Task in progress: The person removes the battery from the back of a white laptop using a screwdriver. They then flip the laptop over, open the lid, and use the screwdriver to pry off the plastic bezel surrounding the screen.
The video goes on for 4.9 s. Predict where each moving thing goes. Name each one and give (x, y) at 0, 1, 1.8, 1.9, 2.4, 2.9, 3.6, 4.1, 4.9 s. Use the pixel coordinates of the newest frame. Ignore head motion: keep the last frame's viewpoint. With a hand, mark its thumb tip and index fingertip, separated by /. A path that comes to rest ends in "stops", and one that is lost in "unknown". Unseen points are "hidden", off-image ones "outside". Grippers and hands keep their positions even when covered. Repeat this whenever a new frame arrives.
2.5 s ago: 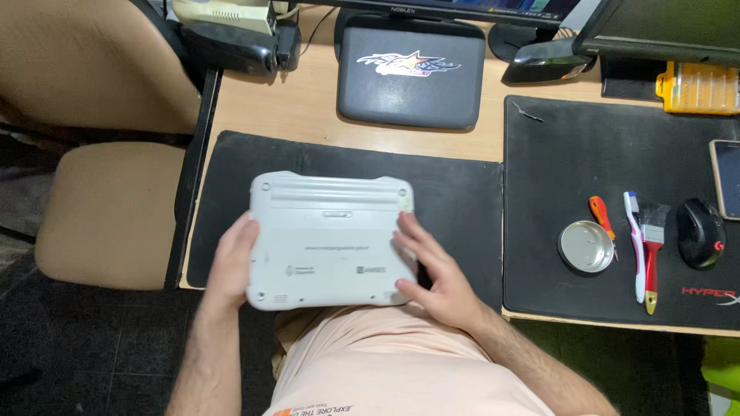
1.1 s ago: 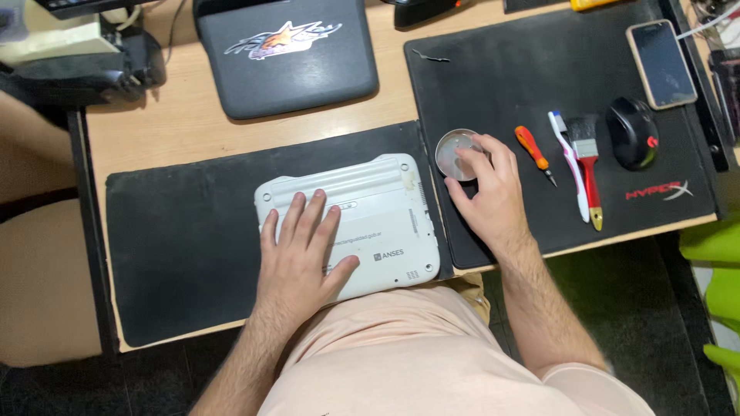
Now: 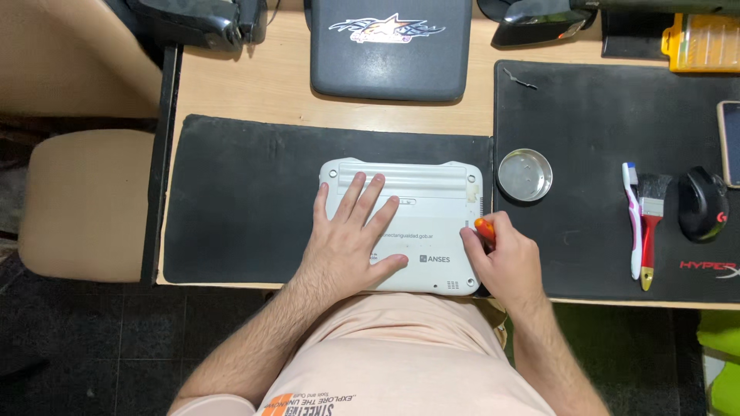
orange-handled screwdriver: (484, 230) (479, 246) (474, 225) (474, 225) (471, 227) (474, 224) (436, 242) (424, 240) (427, 241)
left hand: (409, 258)/(397, 201) (417, 272)/(401, 209) (418, 286)/(403, 211) (417, 289)/(404, 210) (418, 288)/(406, 209) (372, 214)/(367, 178) (367, 200)/(362, 175) (374, 201)/(364, 174) (374, 192)/(368, 172)
right hand: (466, 233)/(481, 231) (460, 241)/(479, 249) (454, 227)/(479, 230) (455, 227)/(478, 228) (456, 228)/(477, 231) (457, 218)/(452, 223) (424, 234)/(415, 230) (418, 239)/(405, 237) (422, 240)/(410, 240)

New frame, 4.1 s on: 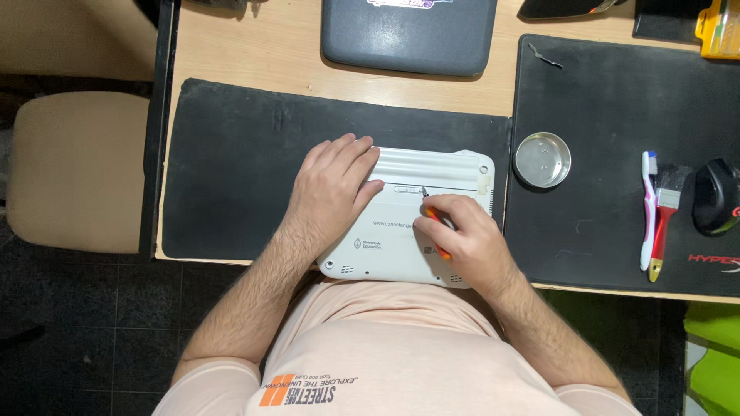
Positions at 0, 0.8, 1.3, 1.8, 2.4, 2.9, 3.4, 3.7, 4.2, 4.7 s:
white laptop battery: (409, 166) (409, 163) (409, 163) (406, 160) (379, 170) (352, 170) (297, 124) (246, 79) (232, 57) (229, 21)
orange-handled screwdriver: (437, 223) (440, 225) (488, 233) (459, 200) (476, 157) (457, 140) (443, 143) (441, 163) (435, 164) (432, 167)
left hand: (386, 181)/(377, 151) (387, 172)/(381, 149) (386, 171)/(379, 150) (387, 169)/(381, 147) (334, 152)/(322, 138) (349, 181)/(329, 149) (314, 148)/(315, 107) (258, 97)/(261, 63) (275, 94)/(258, 60) (270, 70)/(252, 25)
right hand: (430, 222)/(417, 220) (433, 223)/(422, 223) (468, 218)/(469, 227) (443, 173)/(459, 190) (424, 185)/(466, 172) (413, 167)/(447, 153) (398, 166)/(428, 158) (406, 173)/(435, 173) (402, 173)/(427, 175) (401, 179)/(426, 176)

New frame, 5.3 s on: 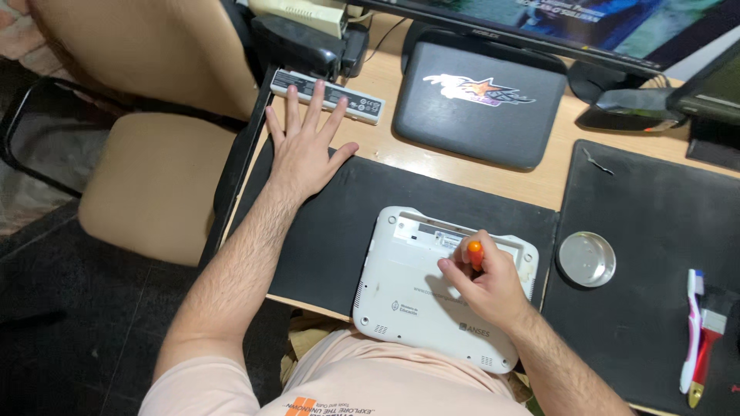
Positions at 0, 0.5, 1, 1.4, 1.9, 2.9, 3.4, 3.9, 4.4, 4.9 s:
white laptop: (445, 289) (445, 289) (445, 289) (446, 292) (445, 292) (513, 311) (454, 308) (451, 306) (449, 305) (451, 295)
orange-handled screwdriver: (475, 255) (501, 289) (553, 310) (558, 322) (533, 319) (656, 343) (581, 333) (580, 332) (576, 323) (575, 320)
left hand: (358, 143)/(346, 101) (430, 273)/(420, 223) (428, 307)/(422, 250) (414, 294)/(398, 241) (384, 290)/(373, 244) (434, 321)/(434, 261) (372, 351)/(390, 298) (368, 360)/(393, 287) (360, 362)/(396, 293) (371, 243)/(405, 220)
right hand: (445, 260)/(467, 264) (472, 280)/(494, 298) (530, 306)/(535, 302) (535, 303)/(531, 317) (502, 306)/(518, 314) (620, 330)/(622, 342) (541, 324)/(566, 337) (530, 326)/(558, 344) (531, 325)/(562, 334) (529, 326)/(560, 332)

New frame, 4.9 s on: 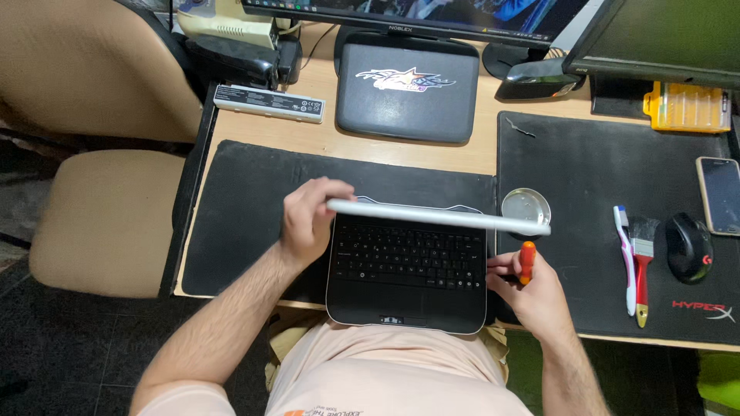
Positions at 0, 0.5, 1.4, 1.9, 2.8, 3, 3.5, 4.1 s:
white laptop: (408, 254) (411, 226) (406, 290) (401, 312) (403, 319) (404, 317) (406, 318) (401, 310)
orange-handled screwdriver: (526, 263) (521, 265) (547, 328) (541, 330) (519, 328) (511, 323) (528, 334) (535, 325)
left hand: (322, 211)/(355, 193) (338, 166)/(349, 183) (335, 231)/(343, 234) (330, 268)/(311, 280) (341, 250)/(317, 269) (342, 226)/(327, 215) (330, 272)/(326, 241) (328, 256)/(320, 231)
right hand: (489, 278)/(516, 277) (484, 278)/(511, 277) (485, 338)/(530, 337) (489, 358)/(528, 343) (491, 367)/(492, 350) (490, 376)/(483, 348) (498, 372)/(531, 344) (491, 368)/(533, 343)

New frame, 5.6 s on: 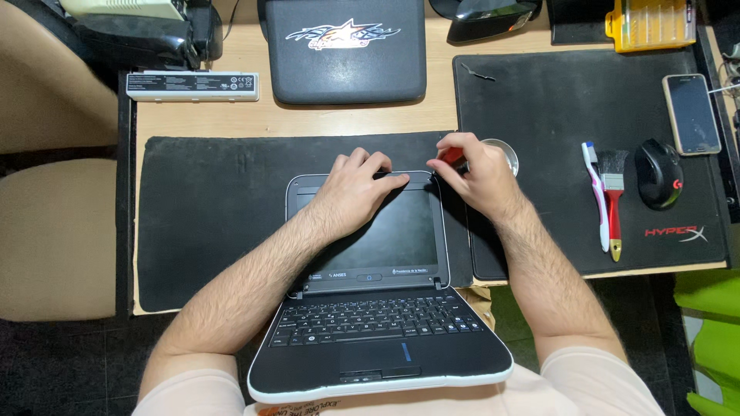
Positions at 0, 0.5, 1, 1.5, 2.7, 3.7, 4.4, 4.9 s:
orange-handled screwdriver: (449, 157) (446, 167) (443, 166) (451, 162) (445, 159) (446, 158) (443, 163) (479, 138)
right hand: (434, 158)/(442, 143) (444, 173)/(449, 151) (449, 160)/(440, 152) (453, 160)/(454, 143) (458, 143)/(439, 146) (460, 142)/(440, 143) (456, 149)/(432, 142) (475, 134)/(474, 119)

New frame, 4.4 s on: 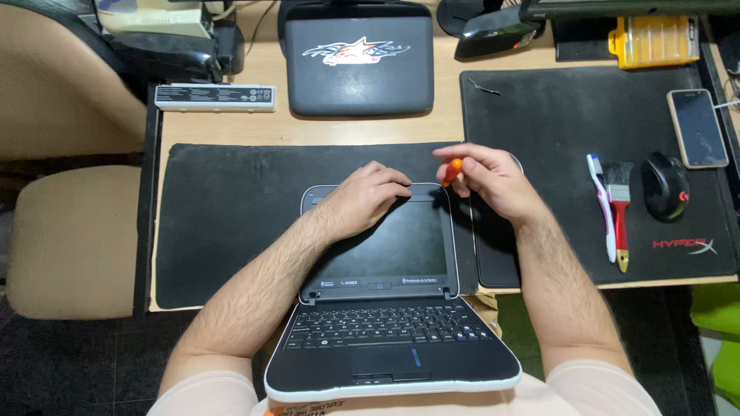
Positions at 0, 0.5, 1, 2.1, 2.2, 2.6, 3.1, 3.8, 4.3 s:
orange-handled screwdriver: (451, 173) (486, 150) (516, 133) (517, 125) (495, 131) (330, 162) (317, 168) (310, 174) (311, 178)
left hand: (394, 196)/(405, 195) (393, 197)/(404, 196) (393, 197)/(404, 195) (348, 175)/(370, 170) (331, 171)/(342, 166) (301, 204)/(317, 194) (302, 202)/(314, 197) (309, 199)/(313, 197) (310, 200)/(309, 197)
right hand: (463, 160)/(440, 153) (482, 146)/(481, 132) (496, 144)/(504, 136) (501, 132)/(499, 137) (473, 143)/(470, 140) (322, 181)/(320, 140) (313, 183)/(311, 156) (305, 183)/(299, 158) (311, 164)/(295, 167)

